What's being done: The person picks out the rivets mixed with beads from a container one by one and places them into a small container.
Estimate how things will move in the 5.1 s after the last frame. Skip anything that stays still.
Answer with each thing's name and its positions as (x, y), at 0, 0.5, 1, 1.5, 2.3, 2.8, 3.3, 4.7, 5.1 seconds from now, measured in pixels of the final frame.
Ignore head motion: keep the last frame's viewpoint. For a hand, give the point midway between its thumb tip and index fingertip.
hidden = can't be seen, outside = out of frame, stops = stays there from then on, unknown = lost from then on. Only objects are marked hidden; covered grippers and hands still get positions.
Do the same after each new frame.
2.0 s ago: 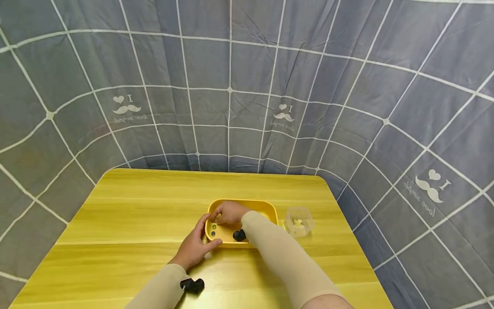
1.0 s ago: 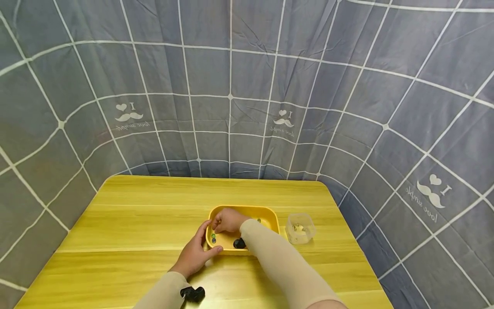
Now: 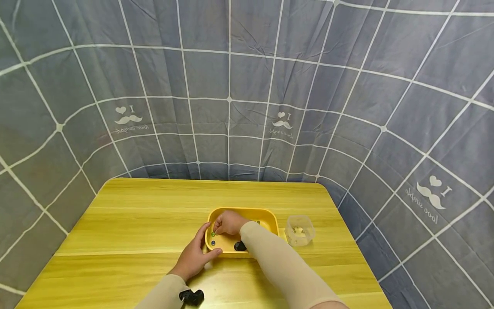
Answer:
right hand: (213, 235) (214, 237) (215, 236) (216, 233) (216, 233) (216, 233) (216, 233) (219, 234) (222, 229)

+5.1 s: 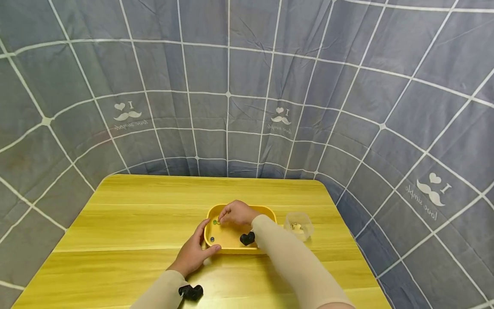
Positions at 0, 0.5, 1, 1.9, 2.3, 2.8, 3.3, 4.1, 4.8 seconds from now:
small metal rivet: (220, 222) (232, 210) (251, 202) (271, 201) (277, 201) (284, 202) (291, 204) (299, 211) (301, 220)
right hand: (217, 223) (229, 211) (248, 201) (267, 201) (274, 201) (281, 201) (288, 203) (296, 211) (299, 220)

